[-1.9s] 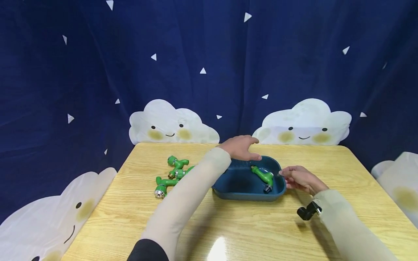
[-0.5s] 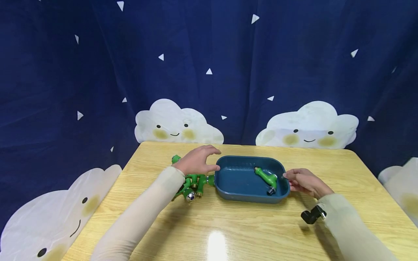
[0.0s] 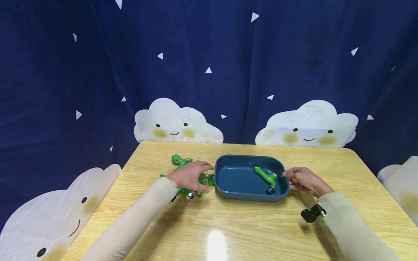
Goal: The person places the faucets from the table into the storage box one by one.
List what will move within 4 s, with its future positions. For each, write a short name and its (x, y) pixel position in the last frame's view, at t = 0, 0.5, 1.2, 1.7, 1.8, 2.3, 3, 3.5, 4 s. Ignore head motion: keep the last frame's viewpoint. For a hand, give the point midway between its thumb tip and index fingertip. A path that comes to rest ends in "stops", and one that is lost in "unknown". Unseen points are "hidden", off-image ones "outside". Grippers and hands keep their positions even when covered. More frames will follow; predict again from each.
green faucet with chrome cap: (205, 180) (205, 180) (205, 183) (206, 181) (206, 181) (207, 174) (210, 172) (210, 168) (211, 168)
left hand: (214, 178) (212, 182) (211, 186) (211, 182) (212, 181) (214, 176) (216, 172) stops

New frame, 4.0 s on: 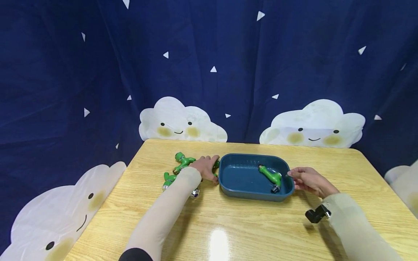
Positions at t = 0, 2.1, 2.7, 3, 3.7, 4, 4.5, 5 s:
green faucet with chrome cap: (215, 167) (212, 162) (209, 159) (207, 158) (206, 155) (211, 157) (215, 157) (221, 158)
left hand: (221, 169) (218, 163) (217, 159) (215, 158) (215, 156) (220, 158) (225, 157) (230, 159)

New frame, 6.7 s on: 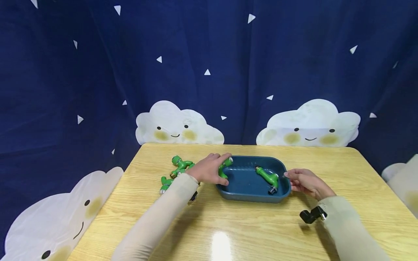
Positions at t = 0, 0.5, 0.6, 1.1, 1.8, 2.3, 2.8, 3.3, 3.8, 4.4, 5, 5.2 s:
green faucet with chrome cap: (223, 167) (229, 166) (231, 166) (236, 167) (241, 166) (243, 166) (244, 167) (244, 168) (245, 169) (250, 169) (253, 171) hidden
left hand: (232, 168) (238, 167) (239, 167) (244, 169) (246, 170) (249, 170) (250, 171) (250, 172) (251, 172) (255, 171) (257, 175) (257, 176)

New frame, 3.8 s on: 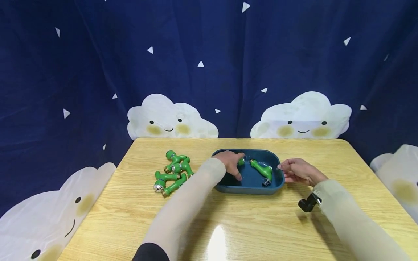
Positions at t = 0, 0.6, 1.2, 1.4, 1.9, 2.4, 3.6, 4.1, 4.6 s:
green faucet with chrome cap: (240, 163) (245, 163) (248, 165) hidden hidden hidden (241, 167) stops
left hand: (245, 166) (249, 165) (252, 169) (251, 169) (251, 168) (253, 171) (237, 153) (222, 153) (210, 157)

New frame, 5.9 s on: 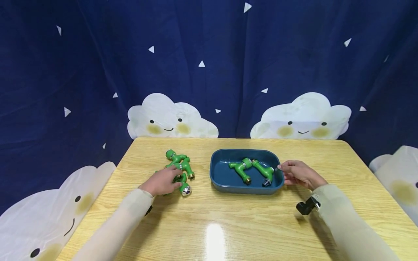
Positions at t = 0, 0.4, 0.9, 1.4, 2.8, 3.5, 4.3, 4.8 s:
green faucet with chrome cap: (182, 186) (182, 186) (186, 190) (186, 190) (187, 194) (189, 193) stops
left hand: (185, 178) (186, 180) (191, 180) (193, 189) (198, 197) (199, 194) stops

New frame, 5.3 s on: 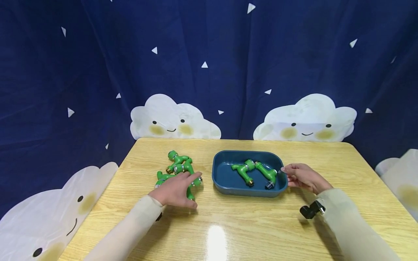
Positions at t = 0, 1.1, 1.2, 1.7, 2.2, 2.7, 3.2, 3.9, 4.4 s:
green faucet with chrome cap: (191, 187) (206, 173) (209, 171) (222, 163) (231, 159) (243, 158) (248, 159) (246, 161) (243, 161)
left hand: (202, 190) (217, 175) (220, 173) (233, 166) (243, 162) (253, 159) (257, 158) (254, 161) (249, 163)

